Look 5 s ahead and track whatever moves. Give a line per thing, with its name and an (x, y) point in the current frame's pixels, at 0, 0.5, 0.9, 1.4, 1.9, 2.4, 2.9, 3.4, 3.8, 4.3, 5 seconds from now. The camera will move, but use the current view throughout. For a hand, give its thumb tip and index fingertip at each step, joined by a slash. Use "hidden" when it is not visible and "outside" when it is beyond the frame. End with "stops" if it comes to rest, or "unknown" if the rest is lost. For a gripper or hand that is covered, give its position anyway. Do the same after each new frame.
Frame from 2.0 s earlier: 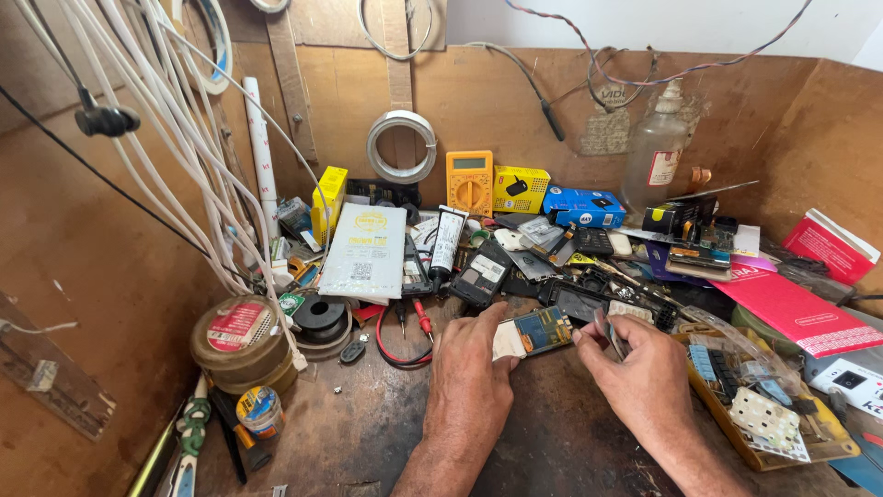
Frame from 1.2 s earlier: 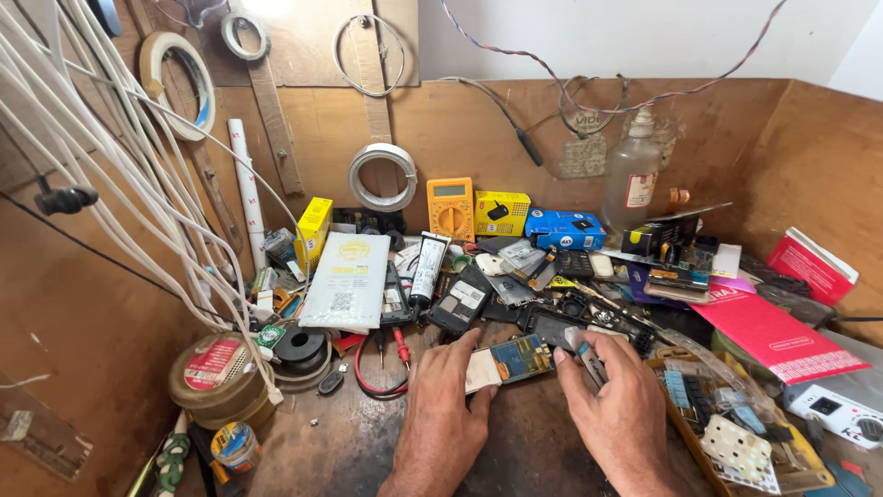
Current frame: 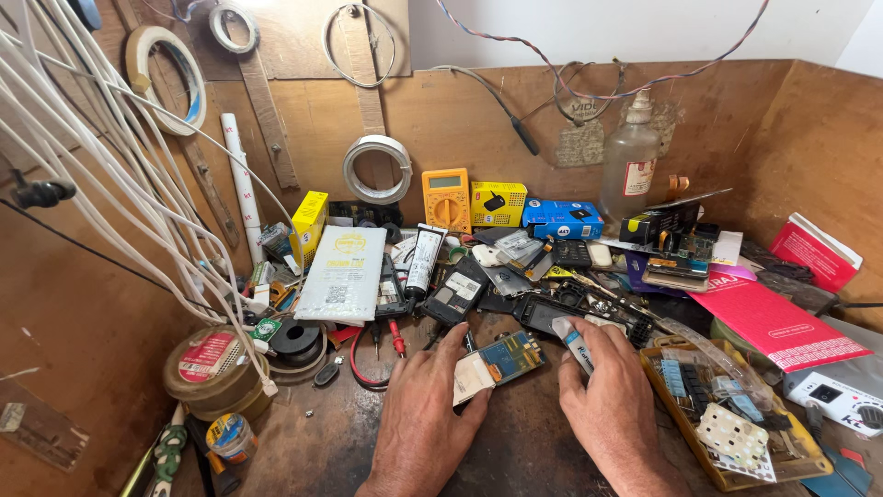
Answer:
phone circuit board with LCD screen: (495, 364) (501, 369) (498, 342) (494, 353) (504, 353) (519, 355) (511, 374) (502, 352) (483, 349) stops
flat white and blue pry tool: (575, 347) (580, 348) (589, 347) (562, 365) (562, 354) (594, 340) (603, 343) (595, 339) (598, 340) (603, 340) (568, 332)
left hand: (483, 398)/(459, 318) (490, 397)/(466, 319) (479, 375)/(439, 315) (470, 367)/(444, 334) (478, 375)/(447, 333) (495, 391)/(462, 337) (504, 411)/(473, 332) (484, 371)/(486, 349) (451, 348)/(478, 364) (453, 346)/(478, 364) (456, 344)/(477, 371)
right hand: (567, 359)/(575, 326) (572, 359)/(583, 329) (583, 354)/(584, 325) (530, 370)/(542, 335) (531, 360)/(533, 362) (564, 348)/(561, 351) (577, 325)/(587, 356) (574, 326)/(542, 347) (575, 332)/(549, 349) (552, 329)/(555, 325) (535, 323)/(536, 324)

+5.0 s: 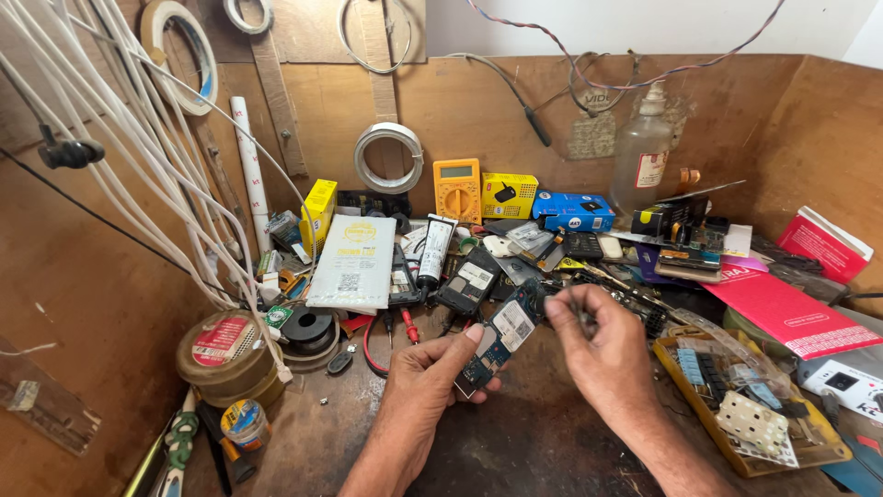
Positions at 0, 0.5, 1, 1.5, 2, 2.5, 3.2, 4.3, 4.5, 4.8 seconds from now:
phone circuit board with LCD screen: (501, 338) (526, 349) (521, 373) (509, 370) stops
flat white and blue pry tool: (584, 319) (585, 321) (584, 328) (572, 334) stops
left hand: (475, 328)/(494, 355) (509, 366)/(491, 332) (509, 409)/(484, 339) (493, 404)/(471, 328) (479, 420)/(450, 340) (485, 396)/(445, 303) (497, 402)/(453, 317) (497, 409)/(464, 318) stops
right hand: (551, 310)/(552, 311) (579, 340)/(581, 325) (566, 335)/(588, 322) (569, 335)/(579, 312) (570, 339)/(578, 325) (560, 328)/(565, 318) (557, 329)/(544, 315) (549, 344)/(539, 313) stops

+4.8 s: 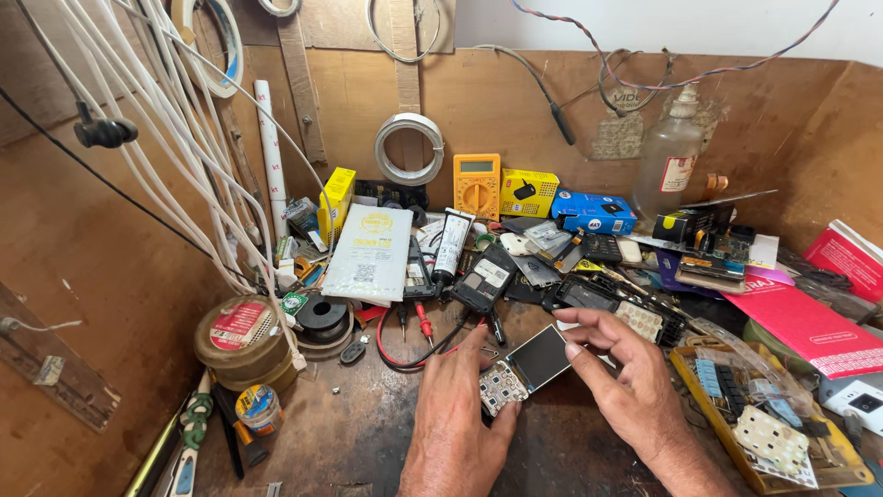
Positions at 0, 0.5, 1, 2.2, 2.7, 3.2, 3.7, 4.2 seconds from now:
phone circuit board with LCD screen: (524, 371) (520, 370) (517, 369) (523, 378) (530, 370) (527, 376) (375, 483) (375, 483)
flat white and blue pry tool: (593, 345) (594, 346) (593, 348) (580, 342) (587, 341) (608, 358) (591, 350) (593, 366)
left hand: (511, 411)/(479, 321) (509, 410)/(475, 324) (513, 410)/(480, 324) (518, 411)/(480, 324) (520, 417)/(480, 324) (506, 402)/(481, 330) (478, 393)/(453, 325) (291, 386)/(221, 327)
right hand: (568, 349)/(560, 318) (572, 346)/(564, 315) (570, 347)/(567, 315) (575, 338)/(552, 320) (576, 334)/(559, 320) (575, 332)/(559, 321) (574, 328)/(559, 318) (555, 340)/(552, 319)

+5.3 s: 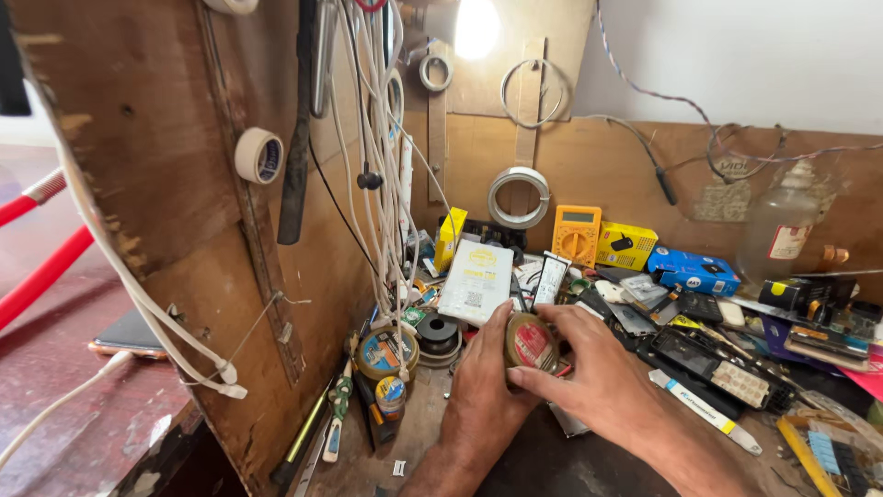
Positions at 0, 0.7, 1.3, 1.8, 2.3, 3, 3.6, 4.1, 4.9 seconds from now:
round translucent brown jar: (526, 351) (487, 324) (452, 285) (422, 266) (406, 269) (506, 327) (512, 342) (507, 339) (505, 339)
round jar lid with red label: (533, 344) (556, 312) (501, 346) (483, 355) (483, 355) hidden hidden hidden hidden
black and yellow brush tool with metal tip: (373, 409) (373, 409) (373, 409) hidden hidden (616, 351) (542, 329) (540, 329) (575, 346)
left hand: (546, 379)/(504, 298) (526, 338)/(458, 289) (497, 301)/(419, 253) (469, 278)/(396, 229) (455, 283)/(381, 227) (522, 352)/(492, 289) (528, 360)/(500, 300) (521, 360)/(494, 298) (528, 361)/(485, 302)
right hand: (511, 373)/(540, 304) (543, 330)/(554, 317) (470, 411)/(465, 369) (387, 463)/(406, 432) (384, 452)/(397, 411) (665, 365)/(638, 351) (552, 347)/(550, 323) (554, 353)/(554, 331) (604, 360)/(608, 381)

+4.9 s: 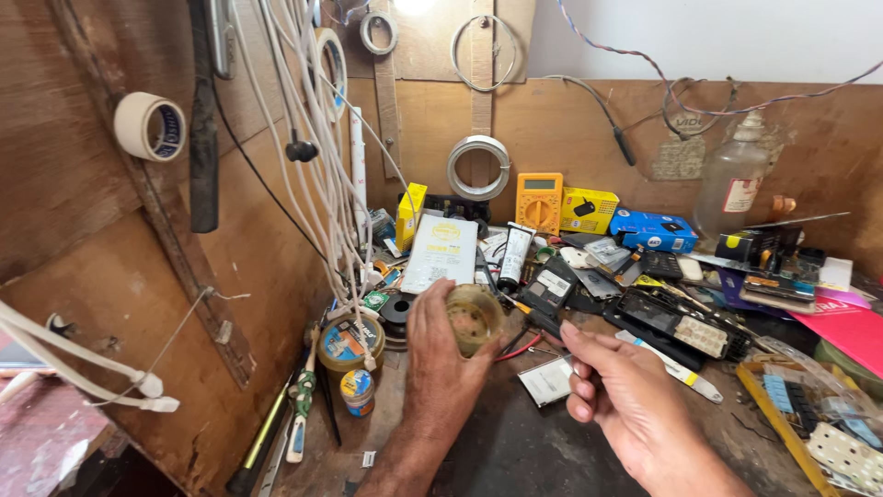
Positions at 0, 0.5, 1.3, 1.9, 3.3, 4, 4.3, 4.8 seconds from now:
phone circuit board with LCD screen: (550, 381) (550, 381) (598, 351) (587, 334) (594, 337) (590, 338) (586, 337) (583, 338)
black and yellow brush tool with metal tip: (544, 320) (629, 349) (656, 396) (653, 372) (657, 390) (647, 385) (639, 386) (637, 391)
left hand: (497, 340)/(448, 283) (513, 338)/(465, 272) (566, 395)/(551, 328) (570, 375)/(553, 315) stops
right hand: (574, 332)/(579, 352) (657, 358)/(637, 378) (648, 389)/(661, 392) (652, 378)/(664, 367) (653, 400)/(660, 377) (650, 386)/(660, 389) (643, 388)/(655, 391) (644, 399)/(659, 396)

